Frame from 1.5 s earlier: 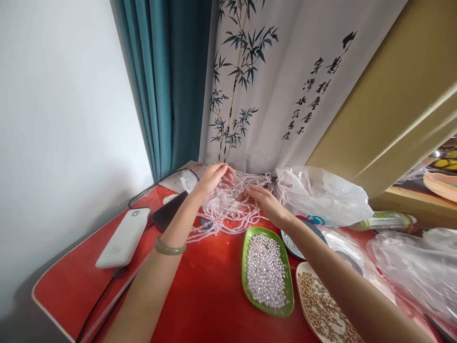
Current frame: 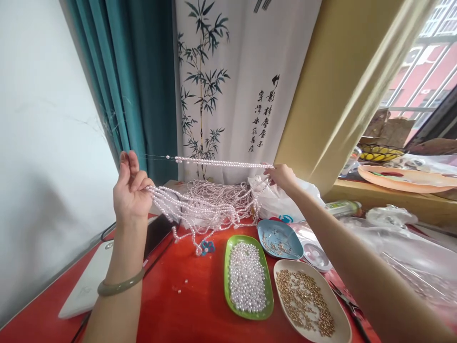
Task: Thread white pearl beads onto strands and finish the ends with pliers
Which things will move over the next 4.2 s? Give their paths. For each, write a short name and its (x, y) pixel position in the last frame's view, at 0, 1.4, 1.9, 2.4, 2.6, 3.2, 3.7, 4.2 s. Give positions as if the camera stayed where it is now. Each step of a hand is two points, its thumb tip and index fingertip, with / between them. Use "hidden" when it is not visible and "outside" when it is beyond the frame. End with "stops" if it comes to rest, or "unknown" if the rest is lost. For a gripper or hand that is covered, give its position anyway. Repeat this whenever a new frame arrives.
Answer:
bunch of white pearl strands: (200, 202) (211, 186) (206, 183) (205, 194) (201, 198) (194, 212) (189, 212) (188, 213)
left hand: (121, 161)/(119, 157) outside outside (72, 68)/(85, 66) (69, 88)/(81, 88) (152, 147)/(157, 148) (157, 155)/(163, 156) (159, 157)/(164, 157)
right hand: (263, 169)/(264, 176) (241, 195)/(246, 186) (268, 192)/(267, 173) (278, 198)/(275, 174) (269, 199)/(266, 176) (181, 299)/(180, 275) (179, 292)/(175, 283) (175, 285)/(177, 285)

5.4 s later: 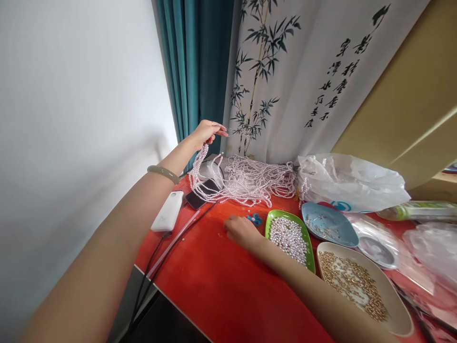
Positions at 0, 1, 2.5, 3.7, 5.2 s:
bunch of white pearl strands: (239, 180) (239, 181) (274, 197) (273, 197) (270, 191)
yellow and black needle-nose pliers: hidden hidden outside (448, 332) (343, 232)
left hand: (223, 129)/(227, 130) (230, 131)/(232, 132) (303, 196)/(301, 199) (308, 200)/(298, 198) (322, 207)/(312, 210)

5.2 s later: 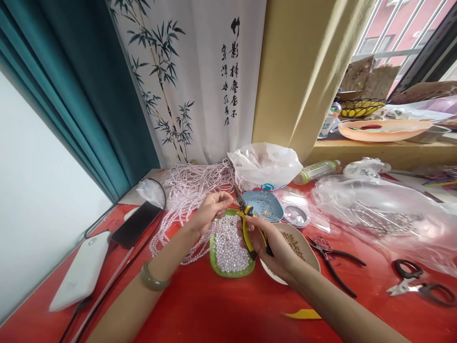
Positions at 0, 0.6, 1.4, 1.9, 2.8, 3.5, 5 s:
yellow and black needle-nose pliers: (248, 219) (249, 223) (253, 225) (265, 230) (270, 241) (269, 238) (268, 228)
left hand: (235, 199)/(232, 203) (238, 204)/(233, 209) (240, 208)/(234, 211) (235, 205)/(229, 210) (239, 205)/(229, 212) (251, 210)/(239, 210) (249, 210)/(247, 221)
right hand: (247, 219)/(250, 226) (252, 242)/(256, 241) (258, 244)/(244, 227) (271, 242)/(256, 228) (277, 252)/(259, 241) (267, 256)/(249, 233) (266, 248)/(252, 230)

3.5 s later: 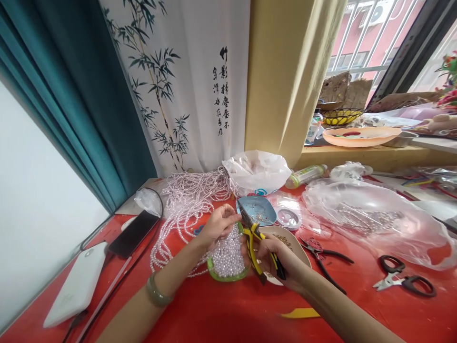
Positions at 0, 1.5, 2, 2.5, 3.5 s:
bunch of white pearl strands: (186, 207) (187, 205) (186, 205) (187, 206) (173, 206)
yellow and black needle-nose pliers: (256, 236) (254, 226) (304, 229) (403, 291) (403, 291)
left hand: (243, 214)/(232, 215) (241, 214)/(241, 225) (232, 208)/(232, 219) (222, 205)/(222, 214) (138, 140)/(145, 149)
right hand: (258, 256)/(242, 236) (257, 248)/(245, 233) (299, 239)/(297, 235) unknown

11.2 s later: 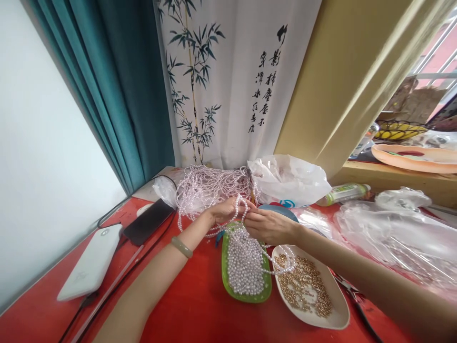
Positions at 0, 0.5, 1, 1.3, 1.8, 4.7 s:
right hand: (250, 235)/(251, 232) (257, 234)/(242, 233) (262, 221)/(243, 219) (263, 216)/(242, 215) (262, 215)/(249, 213) (438, 91)/(437, 113)

